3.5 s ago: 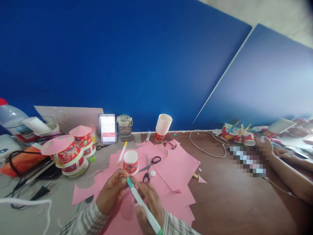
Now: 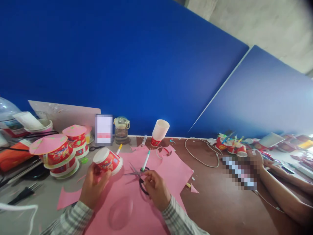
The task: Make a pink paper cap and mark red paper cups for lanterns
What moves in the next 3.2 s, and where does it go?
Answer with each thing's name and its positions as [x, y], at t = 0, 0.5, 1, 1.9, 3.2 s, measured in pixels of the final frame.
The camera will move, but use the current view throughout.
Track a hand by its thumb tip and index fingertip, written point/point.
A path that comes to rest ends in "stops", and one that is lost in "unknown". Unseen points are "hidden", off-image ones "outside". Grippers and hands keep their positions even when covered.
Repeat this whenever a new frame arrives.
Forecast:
red patterned paper cup: [109, 161] [115, 164] [117, 165] [124, 169] [124, 170]
black-handled scissors: [139, 175] [150, 175] [150, 174] [140, 176] [138, 186]
left hand: [109, 170]/[106, 161] [113, 174]/[108, 159] [115, 175]/[111, 161] [120, 179]/[116, 162] [118, 179]/[118, 165]
right hand: [145, 180]/[143, 175] [162, 185]/[148, 174] [152, 178]/[143, 168] [141, 188]/[140, 176] [148, 172]/[143, 164]

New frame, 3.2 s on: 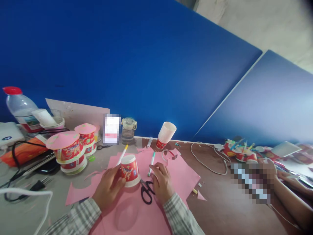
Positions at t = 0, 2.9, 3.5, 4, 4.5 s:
red patterned paper cup: [130, 170] [132, 177] [128, 172] stops
white marker with yellow end: [122, 157] [148, 203] [158, 199] [150, 192] [148, 196]
yellow marker cap: [127, 148] [157, 173] stops
right hand: [153, 175]/[149, 166] [145, 194]/[141, 192] [150, 194]/[148, 180] [144, 187]/[140, 178] [141, 189]/[137, 182]

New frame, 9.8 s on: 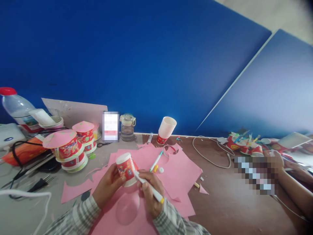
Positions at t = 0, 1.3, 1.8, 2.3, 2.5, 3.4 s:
white marker with yellow end: hidden hidden [151, 185] [153, 186] [153, 183] [149, 191]

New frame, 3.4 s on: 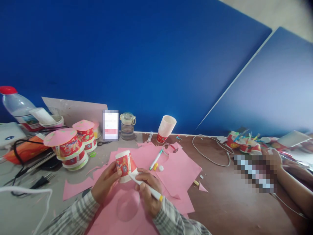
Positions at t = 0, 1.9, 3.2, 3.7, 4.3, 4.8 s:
white marker with yellow end: [149, 189] [152, 183] [151, 184] [146, 193] [151, 183] [150, 183]
right hand: [142, 183]/[137, 179] [147, 178]/[141, 173] [145, 178]/[139, 176] [138, 186]/[131, 186] [144, 177]/[140, 173] [144, 177]/[139, 173]

